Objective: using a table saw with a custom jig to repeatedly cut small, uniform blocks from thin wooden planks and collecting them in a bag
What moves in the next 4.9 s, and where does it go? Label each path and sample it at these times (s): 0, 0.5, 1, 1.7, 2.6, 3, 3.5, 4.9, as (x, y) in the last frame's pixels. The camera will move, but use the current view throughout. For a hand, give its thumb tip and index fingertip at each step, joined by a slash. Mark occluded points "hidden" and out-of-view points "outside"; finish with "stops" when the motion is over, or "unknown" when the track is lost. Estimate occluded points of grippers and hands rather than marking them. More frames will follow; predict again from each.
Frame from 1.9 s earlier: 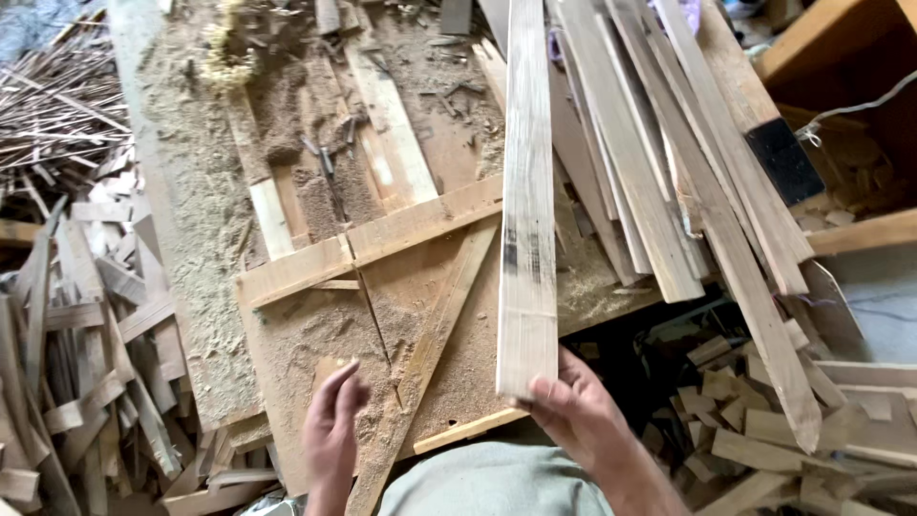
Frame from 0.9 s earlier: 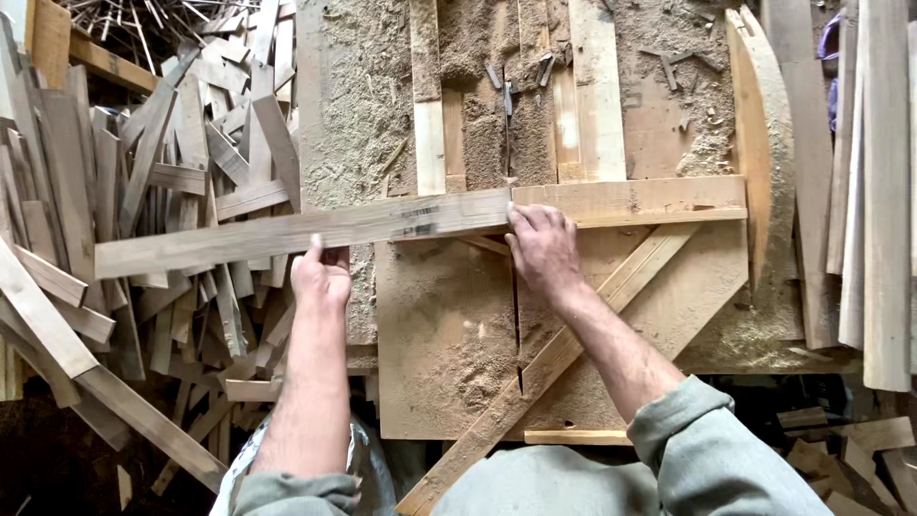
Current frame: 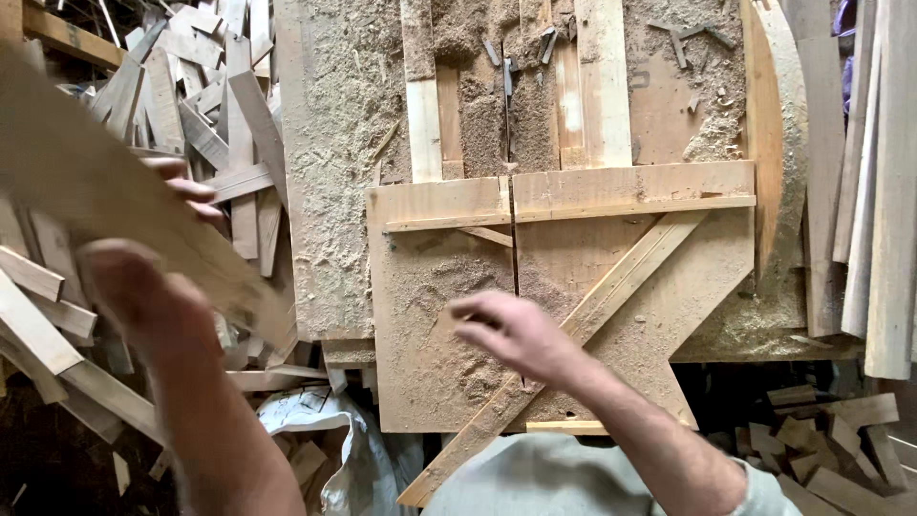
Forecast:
wooden saw sled jig with diagonal brace: (552, 287) (552, 287) (552, 287) (552, 291) (548, 219) (544, 305) stops
thin wooden plank with black stamp: (122, 201) (331, 248) (302, 216) (307, 213) (306, 135) (325, 224) (405, 217) (349, 216)
left hand: (137, 253)/(154, 276) (328, 281)/(323, 227) (300, 243)/(303, 195) (459, 248)/(473, 199) (455, 167)/(470, 117) (485, 248)/(491, 216) (579, 231)/(585, 206) (439, 244)/(455, 213)
right hand: (460, 331)/(450, 311) (571, 194)/(577, 185) (508, 207)/(515, 208) (516, 210)/(522, 210) (562, 146)/(569, 136) (605, 264)/(597, 252) (586, 248)/(597, 183) (574, 194)/(577, 185)

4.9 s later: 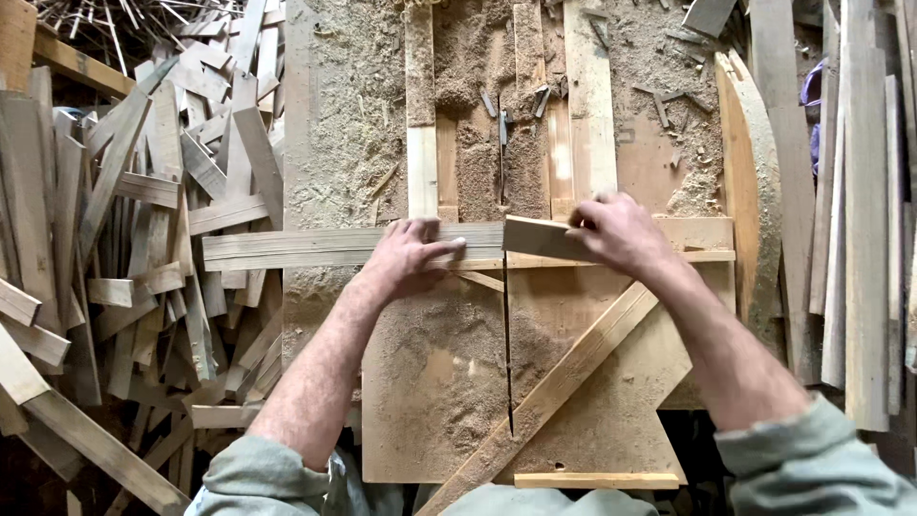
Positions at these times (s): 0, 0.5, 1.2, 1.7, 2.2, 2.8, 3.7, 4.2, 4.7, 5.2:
wooden saw sled jig with diagonal brace: (545, 344) (543, 344) (543, 344) (543, 344) (543, 279) (547, 312) (539, 348) (539, 348) (543, 341) (541, 269)
thin wooden plank with black stamp: (352, 247) (393, 250) (457, 245) (474, 243) (470, 176) (410, 203) (472, 247) (516, 246) (511, 241) (503, 161)
small plain wooden block: (559, 239) (515, 458) stops
small plain wooden block: hidden hidden hidden hidden hidden (560, 197) (494, 422) stops
left hand: (439, 279)/(457, 249) (485, 262)/(500, 241) (557, 257)/(569, 245) (516, 282)/(518, 256) (437, 216)/(449, 182) (441, 238)/(455, 201) (498, 252)/(510, 238) (557, 251)/(565, 240) (445, 286)/(451, 245) (441, 202)/(455, 168)
right hand: (574, 237)/(577, 228) (547, 390)/(547, 379) (600, 354)/(598, 345) (560, 271)/(548, 223) (555, 199)/(548, 158) (551, 222)/(549, 185) (552, 369)/(549, 351) (587, 305)/(597, 271) (556, 269)/(548, 228) (557, 185)/(548, 148)

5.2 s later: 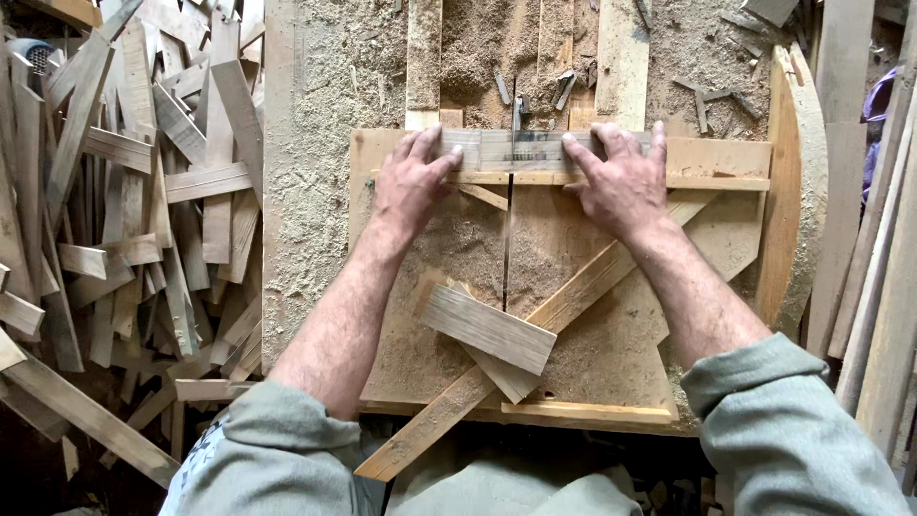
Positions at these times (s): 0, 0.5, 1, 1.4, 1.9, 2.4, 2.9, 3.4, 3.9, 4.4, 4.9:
wooden saw sled jig with diagonal brace: (547, 272) (539, 355) (533, 374) stops
thin wooden plank with black stamp: (516, 151) (455, 241) (448, 328) (523, 374) (685, 465) hidden hidden hidden hidden hidden hidden
thin wooden plank with dark grain: (896, 330) (896, 330) (896, 330) (896, 330) (896, 330) (896, 330) (896, 330) (896, 330) (896, 330) outside (812, 313)
small wooden block with black mark: hidden (571, 249) (564, 418) (552, 488) (532, 455) (521, 425) (425, 463) outside hidden hidden hidden
left hand: (442, 192)/(461, 156) (447, 255)/(451, 212) (440, 340)/(469, 337) (506, 378)/(512, 379) (514, 447)/(528, 447) (467, 456)/(452, 432) (406, 477)/(412, 454) outside outside/(357, 515) (412, 495)/(429, 481) (546, 503)/(560, 483)
right hand: (575, 182)/(569, 140) (573, 249)/(575, 223) (583, 408)/(572, 393) (584, 442)/(560, 395) (720, 482)/(711, 458) (630, 488)/(638, 467) (435, 473)/(438, 429) outside outside (893, 473)/(875, 472) outside/(708, 464)

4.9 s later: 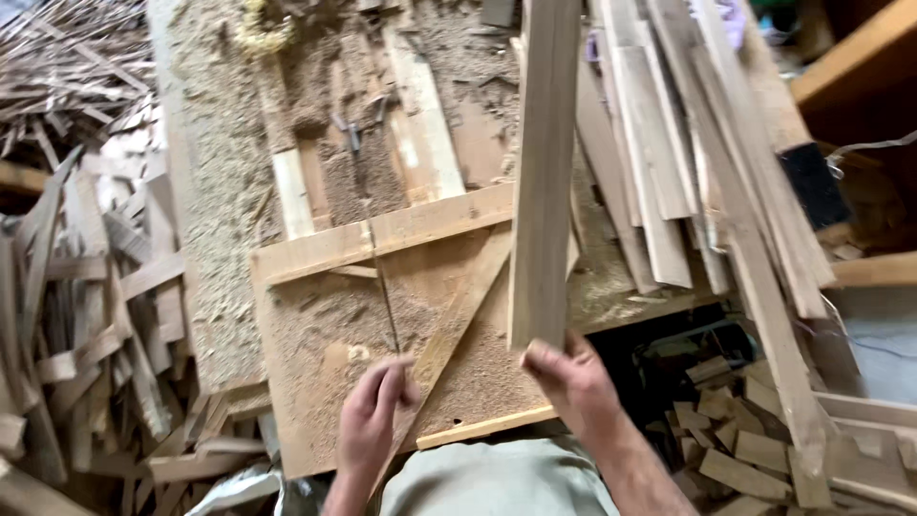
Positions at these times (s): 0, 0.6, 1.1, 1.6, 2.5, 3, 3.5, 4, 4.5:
wooden saw sled jig with diagonal brace: (408, 327) (408, 327) (408, 327) (417, 305) (406, 230) (409, 296) (403, 300) (403, 300) (391, 240)
thin wooden plank with dark grain: (545, 172) (258, 330) (232, 272) (237, 269) (232, 200) (235, 265) (328, 253) (343, 249) (330, 196)
left hand: (398, 371)/(414, 358) (272, 356)/(251, 296) (254, 291)/(250, 245) (346, 285)/(346, 235) (327, 210)/(332, 165) (343, 270)/(343, 229) (443, 245)/(442, 218) (385, 263)/(372, 226) (324, 226)/(324, 183)
right hand: (534, 355)/(532, 314) (420, 278)/(431, 239) (375, 260)/(375, 241) (384, 268)/(370, 244) (435, 173)/(434, 162) (443, 229)/(437, 225) (499, 278)/(492, 270) (429, 245)/(412, 204) (421, 188)/(402, 152)

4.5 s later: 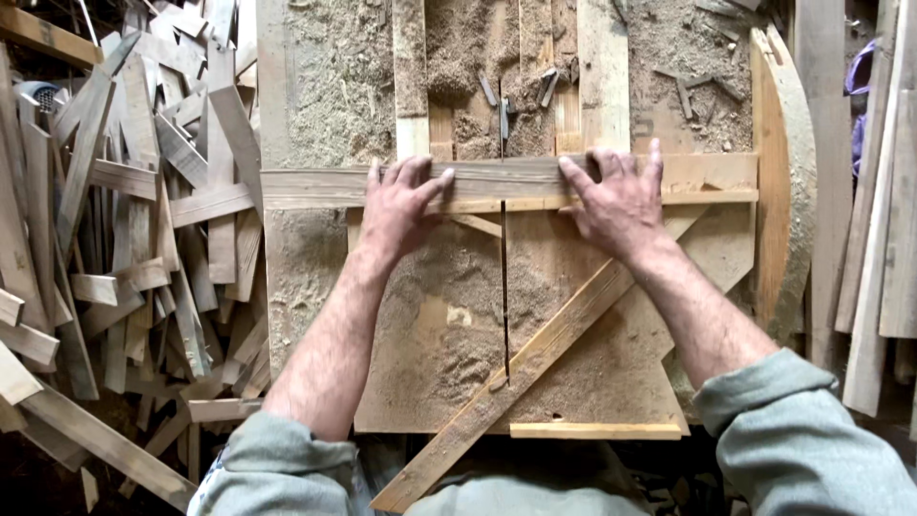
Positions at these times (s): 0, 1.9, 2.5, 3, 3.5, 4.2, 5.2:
wooden saw sled jig with diagonal brace: (547, 294) (641, 411) (547, 346) (550, 285) (550, 333) (542, 344) (543, 310)
thin wooden plank with dark grain: (444, 182) (487, 229) (506, 231) (509, 168) (442, 221) (561, 231) (570, 199)
small grooved wooden block: hidden hidden hidden hidden (565, 215) (511, 381) (511, 381)
left hand: (437, 225)/(454, 176) (554, 255)/(560, 232) (528, 273)/(533, 230) (437, 220)/(447, 166) (435, 260)/(446, 214) (555, 254)/(558, 236) (439, 243)/(430, 226)
right hand: (569, 207)/(563, 161) outside/(369, 400) (578, 259)/(568, 214) (582, 191)/(572, 148) (576, 218)/(581, 192) (620, 344)/(623, 325) (567, 226)/(571, 177)

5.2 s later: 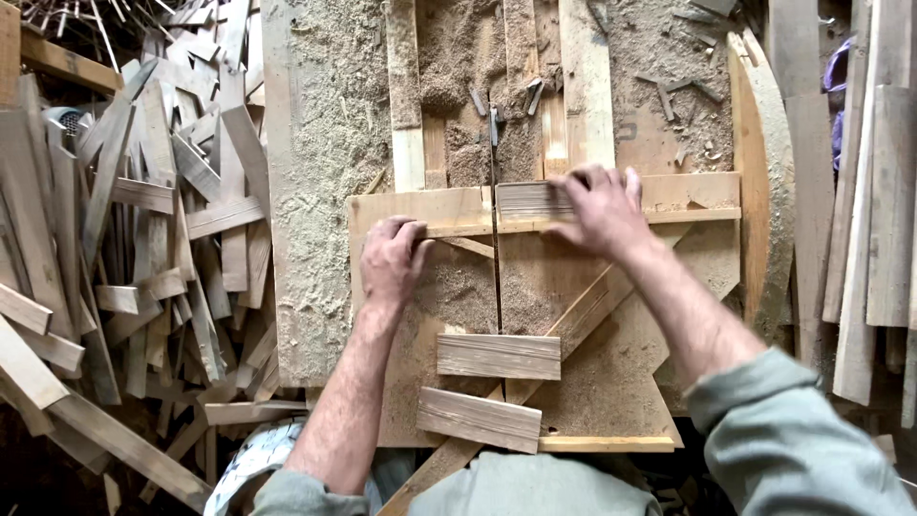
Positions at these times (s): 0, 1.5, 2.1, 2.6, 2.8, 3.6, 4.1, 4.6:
wooden saw sled jig with diagonal brace: (537, 308) (548, 244) (548, 244) hidden hidden hidden hidden hidden
small grooved wooden block: (499, 357) outside outside outside outside hidden hidden hidden
open white woven sack of blocks: (265, 466) (265, 466) outside outside outside outside outside outside
left hand: (432, 243)/(423, 227) outside/(449, 483) outside outside outside outside outside outside
right hand: (554, 224)/(557, 177) outside/(607, 515) outside outside outside (333, 456)/(339, 446) (281, 501)/(297, 475) (443, 437)/(444, 403)

